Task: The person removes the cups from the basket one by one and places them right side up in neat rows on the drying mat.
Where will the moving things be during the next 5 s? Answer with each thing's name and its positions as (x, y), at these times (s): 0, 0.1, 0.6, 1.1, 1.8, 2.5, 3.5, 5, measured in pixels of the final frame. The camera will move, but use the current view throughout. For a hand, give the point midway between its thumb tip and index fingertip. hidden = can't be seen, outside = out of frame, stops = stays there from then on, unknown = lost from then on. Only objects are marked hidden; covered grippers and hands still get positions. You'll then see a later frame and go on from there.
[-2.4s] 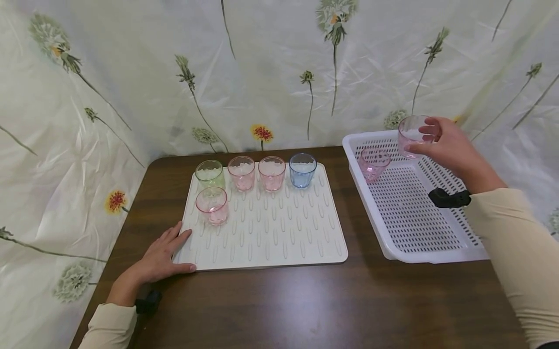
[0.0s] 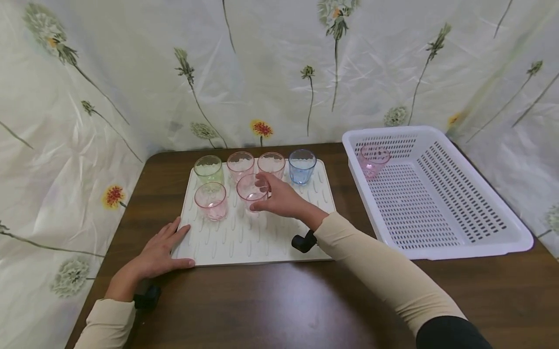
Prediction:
pink translucent cup: (253, 193) (252, 194) (249, 197) (243, 197) (242, 199) (242, 199) (250, 199) (253, 199)
right hand: (265, 191) (265, 192) (261, 194) (256, 192) (253, 194) (253, 194) (261, 194) (326, 150)

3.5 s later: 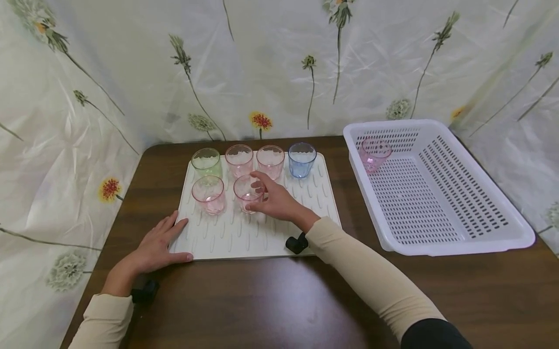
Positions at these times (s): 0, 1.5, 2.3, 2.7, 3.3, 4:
right hand: (260, 189) (327, 145) (394, 131) (389, 137) (385, 144) (380, 149)

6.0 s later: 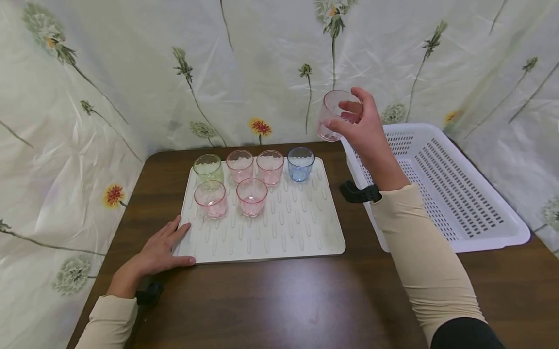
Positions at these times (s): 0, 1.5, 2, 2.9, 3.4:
pink translucent cup: (337, 115) (288, 181) (289, 193) stops
right hand: (347, 106) (296, 176) (298, 187) stops

